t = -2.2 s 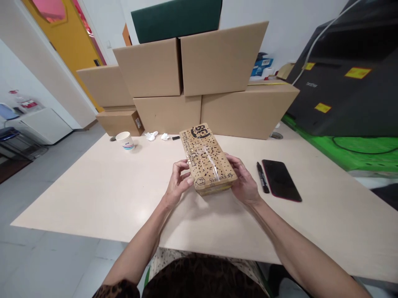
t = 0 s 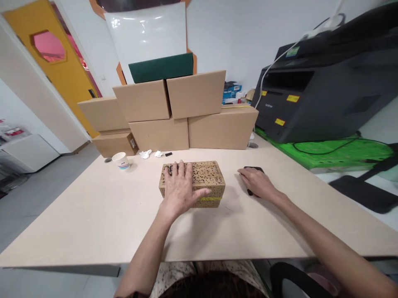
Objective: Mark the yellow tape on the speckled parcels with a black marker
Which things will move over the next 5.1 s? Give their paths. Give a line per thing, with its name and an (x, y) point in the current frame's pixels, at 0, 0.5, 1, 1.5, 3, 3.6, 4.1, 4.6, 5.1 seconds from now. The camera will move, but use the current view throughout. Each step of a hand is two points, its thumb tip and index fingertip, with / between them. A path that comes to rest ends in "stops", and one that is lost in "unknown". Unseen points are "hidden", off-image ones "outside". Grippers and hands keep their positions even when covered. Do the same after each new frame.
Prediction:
black marker: (248, 190) (245, 186) (263, 158) (243, 162) (230, 159) (225, 162) (226, 162) (231, 165) (229, 161)
right hand: (242, 175)/(236, 176) (244, 184)/(241, 188) (249, 159)/(250, 155) (224, 164)/(222, 166) (219, 159)/(224, 170) (211, 165)/(217, 172) (215, 162)/(220, 172) (217, 166)/(223, 175) (217, 160)/(223, 170)

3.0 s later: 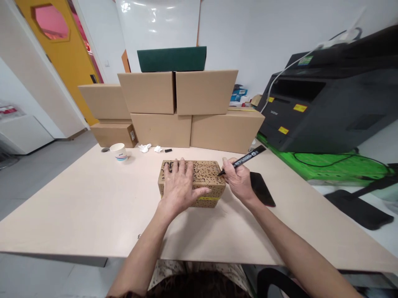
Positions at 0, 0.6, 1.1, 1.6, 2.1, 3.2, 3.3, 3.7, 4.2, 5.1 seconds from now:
black marker: (242, 161) (243, 165) (247, 167) hidden (253, 165) (247, 156) (247, 155) (247, 156) (241, 161) (230, 187)
right hand: (223, 159)/(226, 171) (214, 165)/(219, 173) (219, 162)/(222, 173) (220, 167)/(225, 176) (221, 160)/(225, 171) (217, 153)/(221, 164) (215, 154)/(220, 165) (215, 154)/(220, 164) (210, 157)/(215, 166) (222, 185)/(230, 194)

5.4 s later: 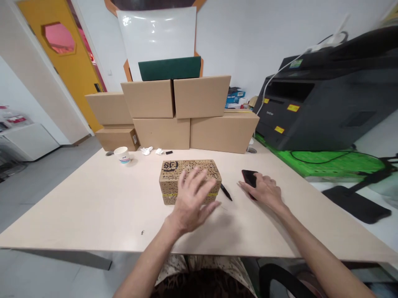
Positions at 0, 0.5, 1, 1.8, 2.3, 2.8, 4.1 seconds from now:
black smartphone with red case: (254, 184) (254, 184) (252, 183) (228, 181) (215, 180) (214, 181) (248, 184)
left hand: (217, 201)/(216, 180) (243, 238)/(247, 217) (240, 217)/(229, 194) (224, 204)/(218, 185) (218, 203)/(213, 187) (218, 203)/(214, 188) (210, 215)/(208, 201)
right hand: (242, 182)/(253, 178) (245, 185)/(265, 179) (253, 183)/(250, 175) (224, 183)/(222, 171) (218, 183)/(218, 171) (218, 183)/(218, 170) (252, 184)/(255, 182)

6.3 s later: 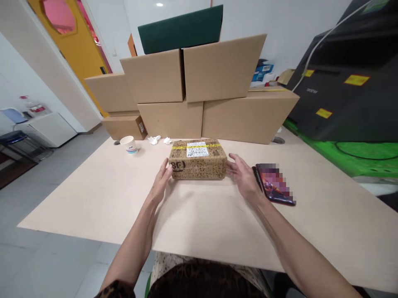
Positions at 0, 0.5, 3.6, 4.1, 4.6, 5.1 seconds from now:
speckled cardboard parcel with yellow tape: (198, 159) (206, 159) (227, 166) (209, 165) (227, 161) (220, 165)
right hand: (235, 156)/(227, 155) (241, 154)/(233, 156) (231, 166)/(231, 161) (227, 164)/(221, 165) (252, 157)/(243, 155) (253, 155)/(251, 154)

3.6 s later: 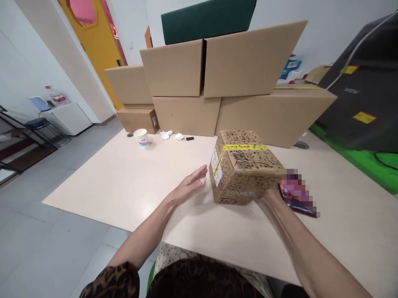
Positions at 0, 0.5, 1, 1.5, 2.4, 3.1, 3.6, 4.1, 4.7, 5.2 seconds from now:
speckled cardboard parcel with yellow tape: (243, 166) (224, 163) (242, 161) (234, 164) (222, 167) (216, 163) (226, 162) (233, 162) (243, 165) (232, 164)
left hand: (206, 181)/(209, 165) (202, 174)/(197, 161) (195, 169)/(196, 164) (201, 175)/(202, 165) (192, 164)/(194, 158) (203, 186)/(183, 152) (202, 185)/(201, 158) (208, 185)/(202, 160) (197, 172)/(199, 163) (197, 172)/(199, 157)
right hand: (247, 166)/(247, 162) (243, 164)/(235, 164) (271, 159)/(261, 156) (272, 157)/(269, 155) (259, 157)/(252, 159) (244, 164)/(243, 160) (233, 171)/(234, 170) (257, 161)/(246, 162) (275, 154)/(266, 157) (259, 157)/(259, 155)

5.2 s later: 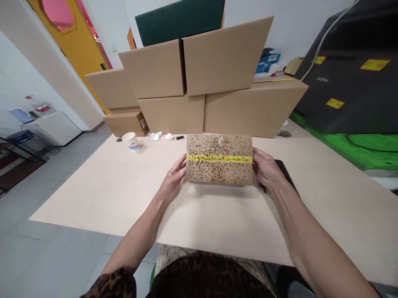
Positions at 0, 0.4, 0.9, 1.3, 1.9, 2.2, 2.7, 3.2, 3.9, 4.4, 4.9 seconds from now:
speckled cardboard parcel with yellow tape: (220, 159) (211, 156) (206, 163) (209, 169) (205, 155) (205, 154) (211, 165) (206, 170) (216, 167) (229, 151) hidden
left hand: (186, 171)/(188, 156) (184, 171)/(182, 153) (167, 159)/(177, 151) (171, 163)/(174, 157) (168, 161)/(173, 152) (172, 160)/(179, 154) (181, 164)/(183, 159) (171, 162)/(179, 158) (184, 171)/(190, 162) (186, 176)/(193, 161) (194, 182)/(192, 158)
right hand: (244, 150)/(244, 148) (239, 152)/(235, 149) (243, 149)/(236, 149) (249, 149)/(241, 150) (251, 148)/(244, 147) (243, 151)/(241, 150) (238, 153)/(237, 153) (239, 154)/(236, 154) (246, 154)/(244, 154) (243, 153)/(240, 152) unknown

